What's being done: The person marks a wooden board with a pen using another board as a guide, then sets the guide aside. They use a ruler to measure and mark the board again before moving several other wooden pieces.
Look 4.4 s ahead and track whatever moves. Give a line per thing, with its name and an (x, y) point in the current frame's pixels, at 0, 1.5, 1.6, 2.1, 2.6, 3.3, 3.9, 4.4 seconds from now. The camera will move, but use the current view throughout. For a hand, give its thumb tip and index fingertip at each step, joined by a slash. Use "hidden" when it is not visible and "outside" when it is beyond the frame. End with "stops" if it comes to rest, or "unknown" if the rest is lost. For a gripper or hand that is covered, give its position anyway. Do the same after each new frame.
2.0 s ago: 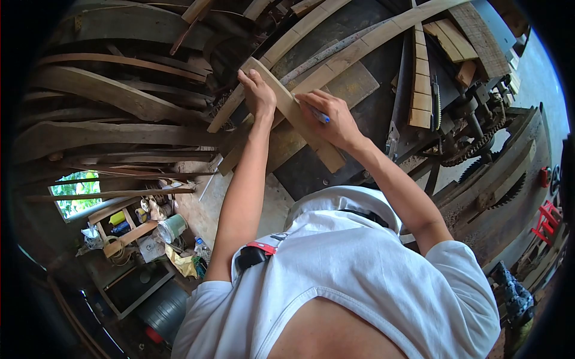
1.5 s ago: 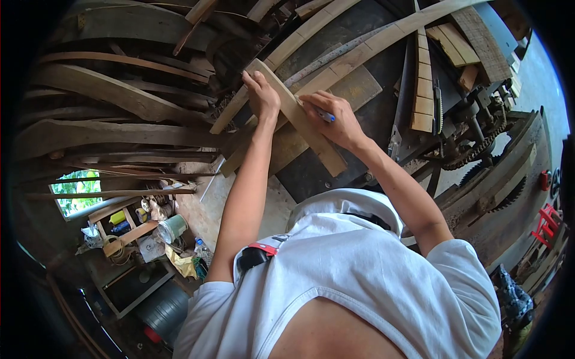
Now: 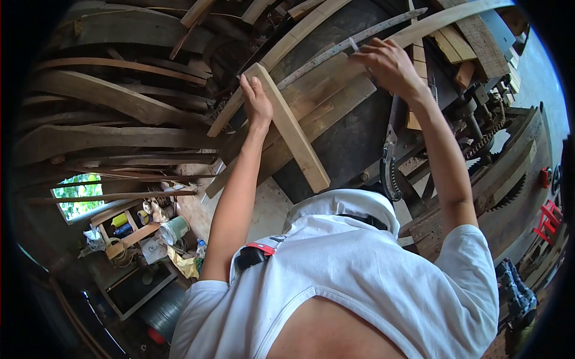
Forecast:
short wooden guide block: (289, 126) (286, 132) (286, 132) (287, 130) (287, 131) (313, 112) (288, 130) hidden
white pen with blue cap: (357, 49) (301, 135) (308, 144) (310, 141) (301, 130) (376, 46) (353, 67) (343, 127)
long wooden board with pen marks: (350, 68) (334, 82) (334, 82) (334, 82) (334, 82) (354, 70) (343, 85) (339, 89)
left hand: (253, 76)/(242, 73) (244, 84)/(234, 82) (243, 84)/(233, 81) (245, 85)/(234, 82) (246, 84)/(235, 81) (278, 57)/(265, 52) (252, 80)/(241, 75) unknown
right hand: (369, 62)/(353, 56) (296, 135)/(294, 126) (300, 143)/(298, 135) (301, 142)/(301, 136) (293, 128)/(291, 121) (377, 68)/(366, 42) (360, 83)/(346, 66) (332, 131)/(326, 110)

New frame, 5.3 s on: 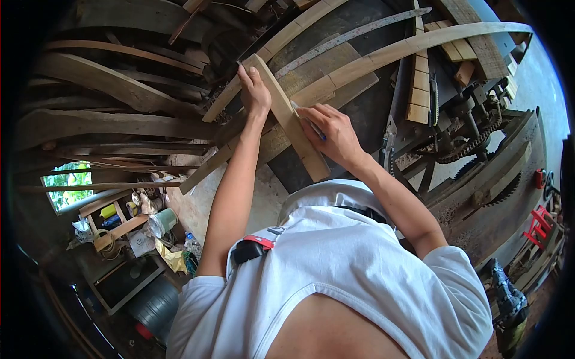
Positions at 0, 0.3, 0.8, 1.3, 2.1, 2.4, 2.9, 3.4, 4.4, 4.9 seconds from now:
white pen with blue cap: (310, 122) (315, 131) (313, 126) (307, 122) (306, 121) (339, 99) (379, 47) (364, 62) (309, 122) (303, 117)
long wooden board with pen marks: (343, 75) (343, 75) (343, 75) (343, 75) (343, 75) (343, 75) (339, 79) (334, 80) (362, 66) (362, 66)
right hand: (305, 125)/(300, 111) (312, 134)/(307, 122) (308, 128)/(303, 116) (303, 124)/(299, 112) (304, 124)/(298, 112) (340, 124)/(326, 104) (377, 71)/(371, 51) (357, 79)/(352, 59) (306, 121)/(300, 108) (300, 117)/(296, 104)

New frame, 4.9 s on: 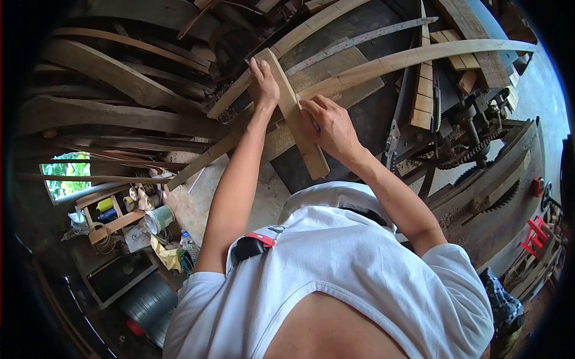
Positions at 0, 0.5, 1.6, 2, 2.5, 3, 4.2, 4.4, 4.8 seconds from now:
short wooden guide block: (293, 113) (293, 113) (329, 94) (329, 96) (330, 94) (331, 94) (320, 103) stops
white pen with blue cap: (310, 117) (315, 125) (365, 109) (361, 100) (365, 93) (367, 102) (378, 73) (377, 88) (356, 116)
long wooden board with pen marks: (336, 83) (336, 83) (336, 83) (336, 83) (336, 83) (336, 83) (356, 80) stops
left hand: (262, 60)/(251, 56) (261, 59)/(249, 55) (305, 34)/(289, 33) (301, 36)/(284, 32) (299, 37)/(281, 33) (299, 37)/(282, 33) (293, 44)/(277, 40) (297, 42)/(281, 37) unknown
right hand: (307, 116)/(303, 103) (313, 129)/(310, 116) (360, 111)/(357, 95) (356, 100)/(352, 85) (360, 95)/(354, 83) (368, 103)/(359, 90) (376, 89)/(369, 68) (370, 107)/(367, 85) (353, 121)/(351, 103)

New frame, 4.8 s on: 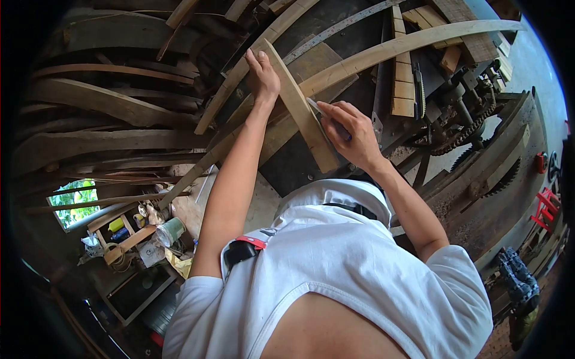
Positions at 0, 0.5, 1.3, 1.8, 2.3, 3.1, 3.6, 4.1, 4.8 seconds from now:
short wooden guide block: (297, 106) (297, 105) (298, 104) (298, 103) (270, 120) (292, 112) stops
white pen with blue cap: (327, 118) (317, 111) (316, 110) (380, 39) (339, 56) (322, 116) (318, 124) (317, 128) (305, 112)
long wooden board with pen marks: (325, 78) (325, 78) (325, 78) (324, 79) (307, 89) (314, 86) stops
right hand: (324, 123)/(320, 105) (316, 114)/(310, 96) (313, 112)/(307, 95) (383, 61)/(374, 38) (346, 77)/(337, 63) (323, 129)/(320, 105) (321, 132)/(313, 113) (318, 134)/(311, 115) (309, 118)/(301, 101)

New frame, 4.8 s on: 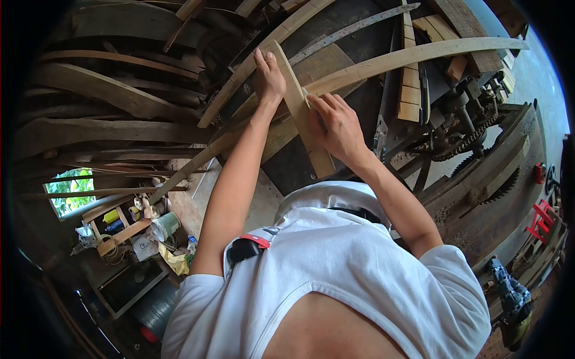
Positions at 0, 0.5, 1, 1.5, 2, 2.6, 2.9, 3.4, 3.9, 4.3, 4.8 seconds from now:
short wooden guide block: (300, 108) (300, 107) (300, 107) (302, 109) (298, 109) (299, 109) (282, 117) (250, 122) (302, 110) stops
white pen with blue cap: (314, 110) (316, 116) (407, 40) (369, 57) (379, 59) (351, 94) (365, 76) (364, 85) (343, 104) (329, 118) (325, 121)
long wooden board with pen marks: (324, 84) (324, 84) (336, 79) (328, 88) (322, 90) (321, 90) (311, 95) (316, 92) stops
left hand: (268, 51)/(256, 46) (266, 51)/(253, 47) (278, 49)/(267, 44) (280, 49)/(270, 44) (273, 52)/(263, 47) (273, 52)/(264, 46) (252, 64)/(245, 56) (207, 74)/(205, 70) (273, 53)/(262, 51) stops
right hand: (318, 116)/(311, 99) (319, 124)/(314, 106) (411, 66)/(399, 41) (377, 80)/(364, 65) (377, 86)/(367, 57) (342, 125)/(339, 98) (361, 103)/(356, 78) (354, 113)/(353, 84) (340, 124)/(342, 96) (333, 134)/(330, 111) (328, 133)/(323, 111)

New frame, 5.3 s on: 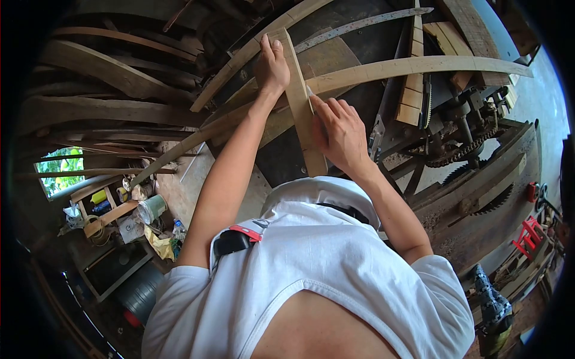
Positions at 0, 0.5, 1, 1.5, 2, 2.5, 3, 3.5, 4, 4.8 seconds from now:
short wooden guide block: (300, 101) (301, 101) (301, 100) (301, 101) (301, 101) (302, 101) (273, 112) (244, 135) (249, 131) (211, 168)
white pen with blue cap: (315, 105) (316, 101) (315, 105) (319, 116) (315, 107) (312, 100) (391, 48) (384, 48) (383, 48) (349, 46)
long wooden board with pen marks: (314, 85) (314, 85) (314, 85) (314, 85) (314, 85) (314, 85) (300, 89) (295, 92) (306, 88) (247, 112)
left hand: (277, 41)/(266, 35) (275, 40)/(263, 32) (274, 39)/(261, 33) (276, 40)/(264, 33) (276, 40)/(264, 32) (276, 41)/(263, 34) (237, 59)/(228, 51) (196, 97)/(190, 91) (204, 90)/(198, 83) (157, 164)/(159, 158)
right hand: (319, 121)/(314, 96) (318, 114)/(313, 91) (319, 120)/(315, 99) (323, 128)/(317, 108) (321, 121)/(314, 99) (318, 114)/(311, 90) (389, 79)/(383, 54) (384, 80)/(378, 59) (382, 80)/(376, 57) (358, 78)/(333, 48)

